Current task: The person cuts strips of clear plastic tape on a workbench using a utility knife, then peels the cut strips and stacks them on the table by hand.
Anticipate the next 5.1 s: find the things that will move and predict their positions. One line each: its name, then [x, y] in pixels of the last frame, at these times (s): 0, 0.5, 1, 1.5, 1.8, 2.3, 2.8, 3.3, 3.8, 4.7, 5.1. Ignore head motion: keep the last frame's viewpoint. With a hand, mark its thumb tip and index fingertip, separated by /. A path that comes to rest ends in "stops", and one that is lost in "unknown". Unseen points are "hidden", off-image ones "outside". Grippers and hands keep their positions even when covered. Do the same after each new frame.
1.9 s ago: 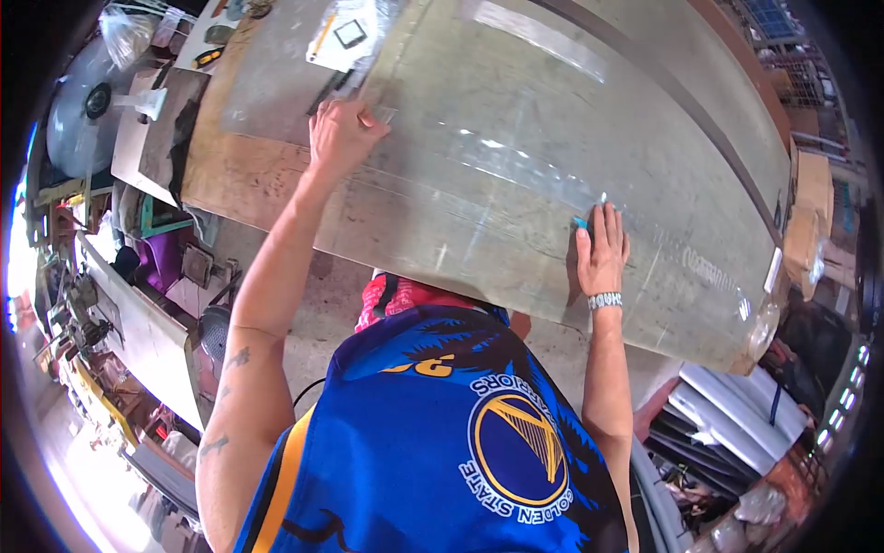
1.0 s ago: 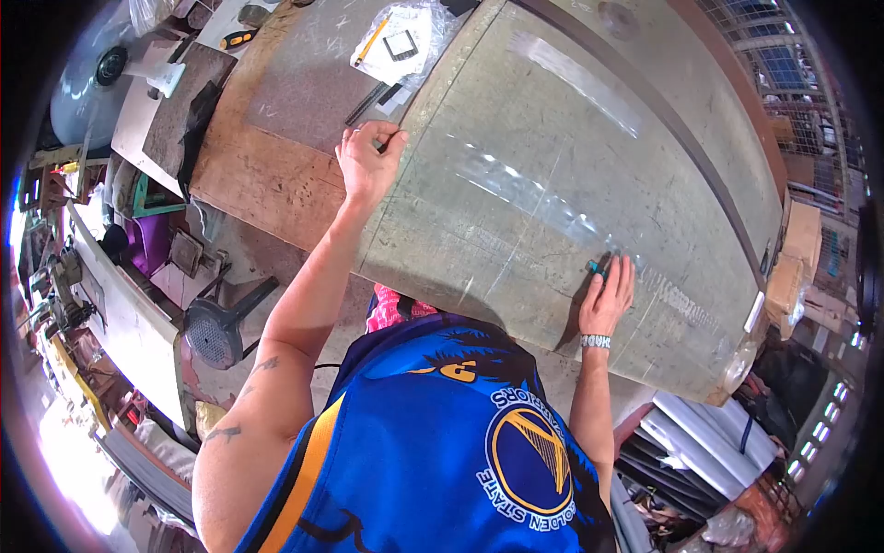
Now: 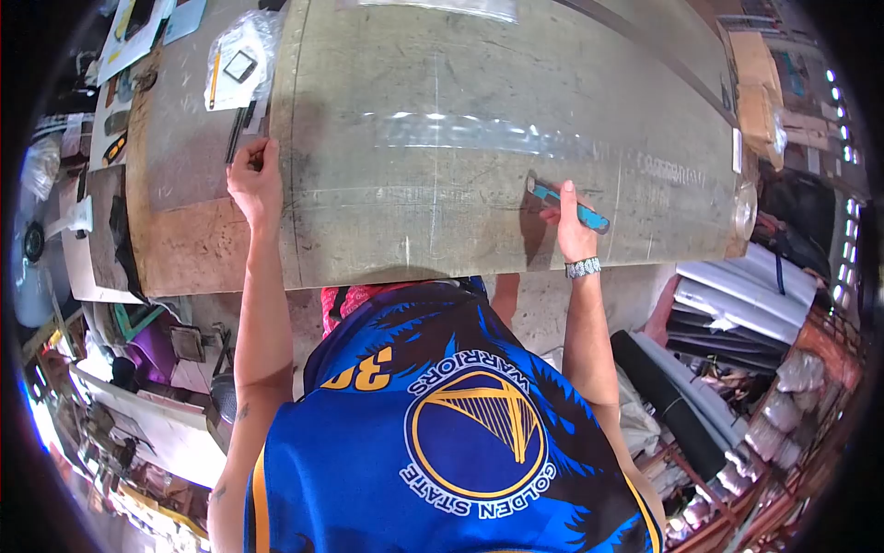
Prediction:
blue utility knife: [569, 206] [474, 162] [468, 159] [465, 158] [459, 148] [514, 216] [532, 185] [548, 182] stops
long clear plastic strip: [504, 135] [502, 138] [495, 138] [512, 141] [507, 143] [554, 139] stops
short clear plastic strip: hidden hidden hidden hidden hidden [382, 134] [400, 173] [483, 200] [460, 63] outside hidden
left hand: [272, 142]/[266, 144] [272, 141]/[268, 145] [271, 142]/[266, 144] [424, 119]/[451, 116] [418, 119]/[447, 117] [415, 114]/[441, 95] [406, 179]/[384, 143] [489, 208]/[477, 202] [387, 57]/[375, 61] outside [374, 28]/[346, 5]
right hand: [563, 181]/[547, 189] [464, 136]/[458, 134] [456, 134]/[453, 133] [454, 134]/[452, 127] [449, 127]/[448, 126] [497, 208]/[491, 191] [521, 196]/[544, 174] [500, 203]/[501, 195] [527, 57]/[528, 67] [526, 28]/[534, 29] [580, 136]/[588, 120]

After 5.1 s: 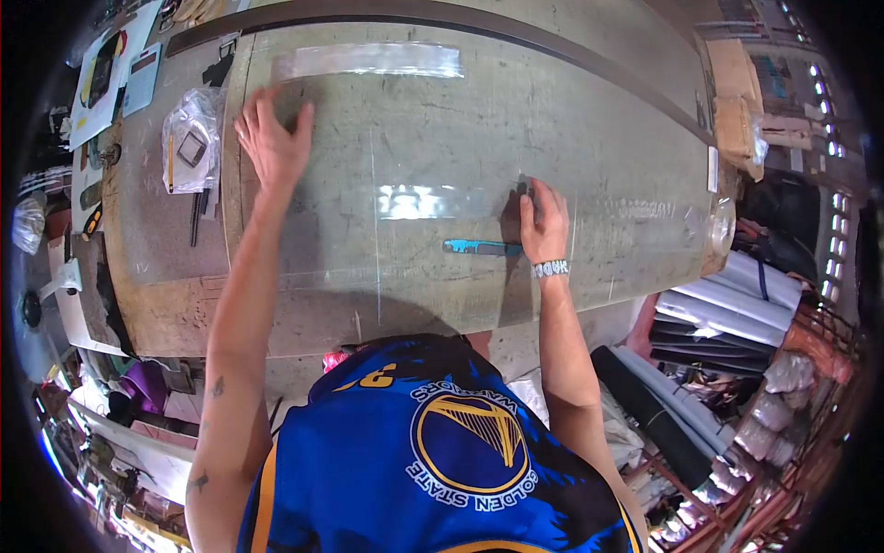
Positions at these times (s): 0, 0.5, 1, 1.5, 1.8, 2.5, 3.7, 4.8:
blue utility knife: [483, 247] [483, 247] [483, 247] [483, 247] [483, 247] [482, 254] [406, 236] [400, 239]
long clear plastic strip: [483, 203] [496, 195] [431, 202] [363, 204] [361, 202] [405, 195] [425, 201] [452, 200]
left hand: [307, 107]/[276, 86] [359, 207]/[294, 179] [264, 222]/[216, 216] [245, 226]/[224, 226] [241, 227]/[223, 224] [239, 221]/[226, 219] [237, 220]/[226, 221] [361, 191]/[389, 185]
right hand: [525, 199]/[535, 180] [504, 228]/[521, 199] [427, 243]/[443, 202] [401, 250]/[415, 204] [398, 252]/[413, 205] [501, 267]/[505, 255] [385, 206]/[387, 202] [381, 208]/[382, 203]

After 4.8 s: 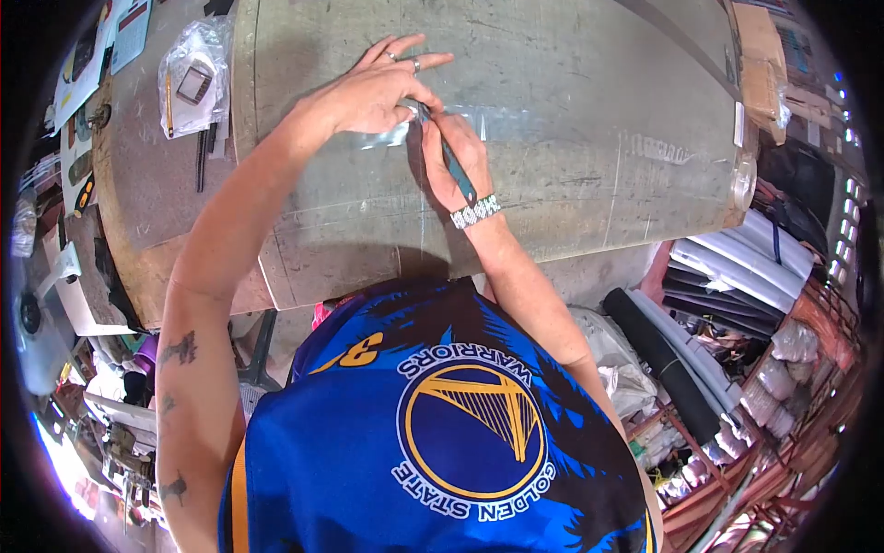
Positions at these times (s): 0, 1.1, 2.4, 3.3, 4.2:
blue utility knife: [450, 160] [548, 177] [550, 175] [550, 175] [544, 169]
long clear plastic strip: [495, 124] [531, 118] stops
short clear plastic strip: hidden [368, 177] [474, 44] outside hidden
left hand: [402, 110]/[434, 103] [388, 182]/[351, 155] [414, 104]/[395, 99] outside [423, 101]/[374, 56]
right hand: [431, 125]/[430, 120] [545, 195]/[557, 170] [535, 16]/[531, 17] outside [560, 181]/[570, 162]

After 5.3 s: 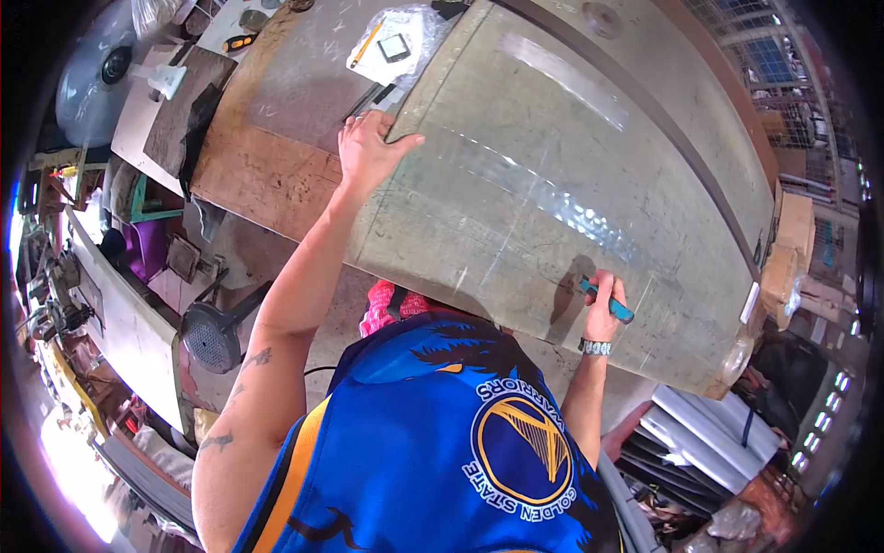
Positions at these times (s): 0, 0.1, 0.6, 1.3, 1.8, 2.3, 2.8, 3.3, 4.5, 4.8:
blue utility knife: [606, 300] [605, 301] [598, 306] [551, 227] [546, 225] [542, 225] [527, 248] [584, 287] [605, 258] [605, 258]
long clear plastic strip: [536, 191] [534, 190] [525, 186] [562, 204] [559, 202] [574, 214] [603, 224] stops
short clear plastic strip: hidden hidden hidden hidden hidden hidden [496, 169] [502, 170] [589, 186] [597, 135]
left hand: [420, 142]/[389, 129] [419, 141]/[390, 127] [417, 138]/[388, 125] [415, 135]/[390, 128] [414, 136]/[390, 127] [531, 177]/[550, 179] [528, 171]/[548, 180] [499, 215]/[500, 177] [546, 176]/[541, 170] [587, 140]/[584, 136]
right hand: [610, 273]/[597, 272] [609, 275]/[597, 271] [599, 278]/[578, 286] [557, 194]/[547, 192] [551, 191]/[546, 189] [547, 188]/[547, 184] [531, 216]/[531, 219] [589, 296]/[599, 276] [632, 204]/[630, 207] [617, 145]/[607, 126]

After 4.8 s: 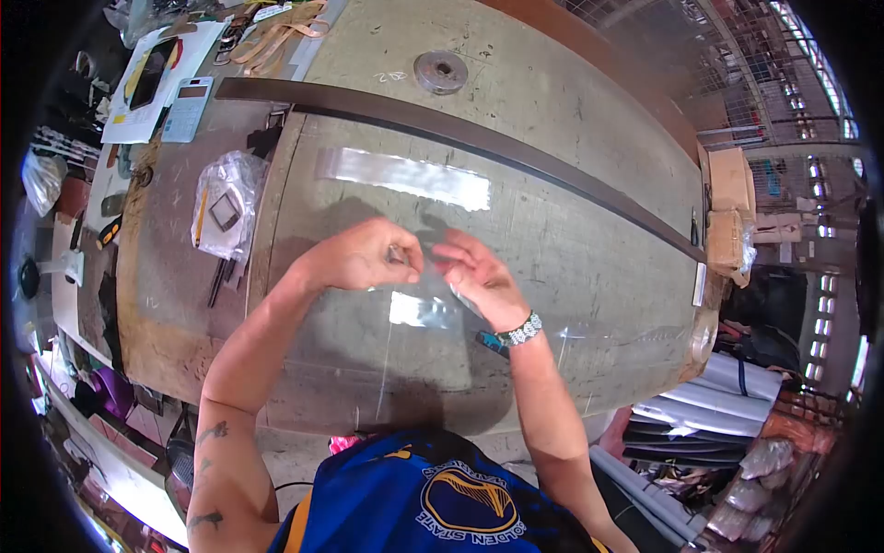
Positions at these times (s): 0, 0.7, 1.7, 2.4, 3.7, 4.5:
blue utility knife: [493, 343] [493, 343] [493, 343] [495, 350] [531, 399] [434, 386]
long clear plastic strip: [442, 314] [442, 314] [442, 314] [442, 314] [368, 327] [395, 330]
short clear plastic strip: [428, 263] [427, 178] hidden hidden hidden hidden
left hand: [413, 281]/[413, 271] [373, 183]/[370, 177] [347, 157]/[329, 130] [333, 295]/[293, 265] [271, 309]/[244, 291] [268, 304]/[249, 289]
right hand: [451, 271]/[447, 232] [478, 199]/[480, 205] [517, 297]/[526, 291] [516, 370]/[522, 362] [520, 380]/[513, 375] [424, 366]/[417, 353]

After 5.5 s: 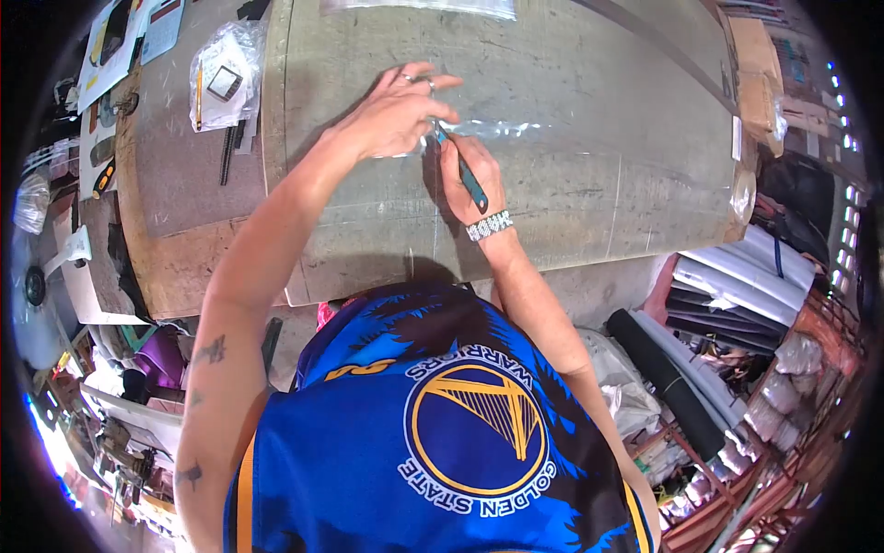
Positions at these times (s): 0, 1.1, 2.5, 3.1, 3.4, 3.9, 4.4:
blue utility knife: [464, 171] [556, 202] [564, 167] stops
short clear plastic strip: hidden [388, 140] [503, 93] outside hidden hidden hidden
left hand: [422, 126]/[448, 115] [393, 163]/[380, 122] [445, 118]/[436, 117] outside [394, 14]/outside [390, 9]/outside [393, 5]/outside
right hand: [448, 144]/[448, 134] [550, 201]/[555, 177] [555, 72]/[555, 81] outside [471, 19]/outside [466, 18]/outside [453, 14]/outside

